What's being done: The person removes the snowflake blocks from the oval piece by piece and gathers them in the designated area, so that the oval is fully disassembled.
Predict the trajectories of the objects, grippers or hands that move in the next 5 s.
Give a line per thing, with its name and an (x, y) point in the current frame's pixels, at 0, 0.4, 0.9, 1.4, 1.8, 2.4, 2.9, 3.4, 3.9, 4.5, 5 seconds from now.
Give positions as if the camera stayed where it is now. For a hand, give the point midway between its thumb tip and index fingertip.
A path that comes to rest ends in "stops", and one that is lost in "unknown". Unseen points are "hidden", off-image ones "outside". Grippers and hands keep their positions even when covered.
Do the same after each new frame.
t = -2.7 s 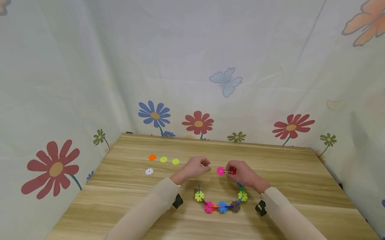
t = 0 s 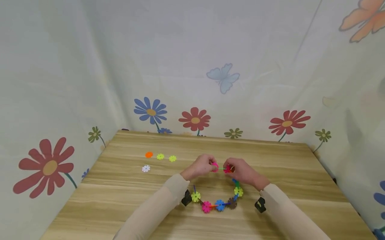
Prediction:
pink snowflake block: (215, 167) (210, 165) (190, 160) (175, 162) (164, 163) (159, 168) stops
left hand: (213, 167) (208, 164) (189, 160) (173, 163) (162, 163) (157, 168) (157, 169) (159, 167) (189, 163) (206, 166) (215, 166)

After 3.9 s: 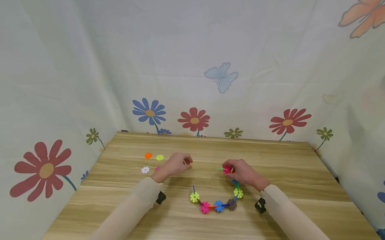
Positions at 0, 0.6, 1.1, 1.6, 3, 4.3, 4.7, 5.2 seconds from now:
green snowflake block: (221, 169) (220, 169) (219, 168) (219, 169) (215, 167) (184, 164) (177, 167) (177, 173)
left hand: (188, 164) (205, 167) (214, 167) (215, 169) (211, 167) (183, 165) (177, 166) (175, 172)

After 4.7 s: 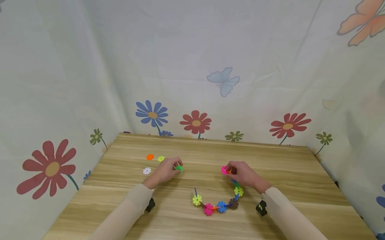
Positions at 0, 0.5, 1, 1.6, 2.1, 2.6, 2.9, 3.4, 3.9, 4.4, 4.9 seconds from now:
left hand: (178, 168) (177, 173) (175, 172) (174, 171) (173, 169) (173, 168) (174, 166) (188, 166) (199, 168) (207, 168) (213, 166)

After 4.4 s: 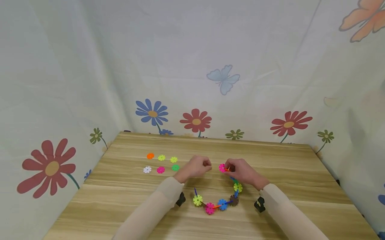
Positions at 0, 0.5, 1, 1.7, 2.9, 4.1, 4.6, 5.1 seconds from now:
pink snowflake block: (223, 168) (221, 168) (218, 169) (214, 168) (195, 159) (184, 163) stops
left hand: (207, 166) (213, 165) (213, 166) (212, 168) (193, 159) (182, 162) stops

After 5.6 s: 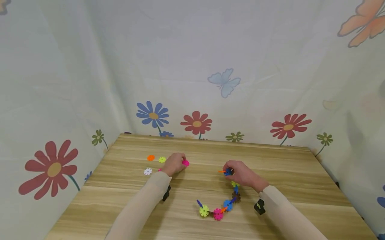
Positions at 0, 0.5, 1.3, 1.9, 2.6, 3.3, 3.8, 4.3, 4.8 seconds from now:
orange snowflake block: (221, 172) (221, 171) (220, 171) (218, 170) (217, 170) (217, 170) (214, 168) (208, 166) (199, 162)
left hand: (182, 163) (185, 162) (207, 169) (213, 170) (213, 171) (214, 170) (211, 169) (206, 167) (197, 162)

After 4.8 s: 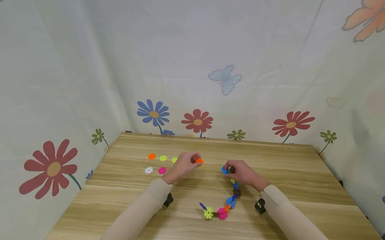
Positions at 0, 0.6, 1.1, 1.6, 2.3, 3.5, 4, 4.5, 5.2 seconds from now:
orange snowflake block: (200, 161) (189, 159) (190, 164) (194, 171) (193, 172) hidden hidden hidden hidden
left hand: (198, 161) (188, 158) (187, 163) (191, 171) (189, 171) (204, 170) (214, 169) (213, 171) (208, 169)

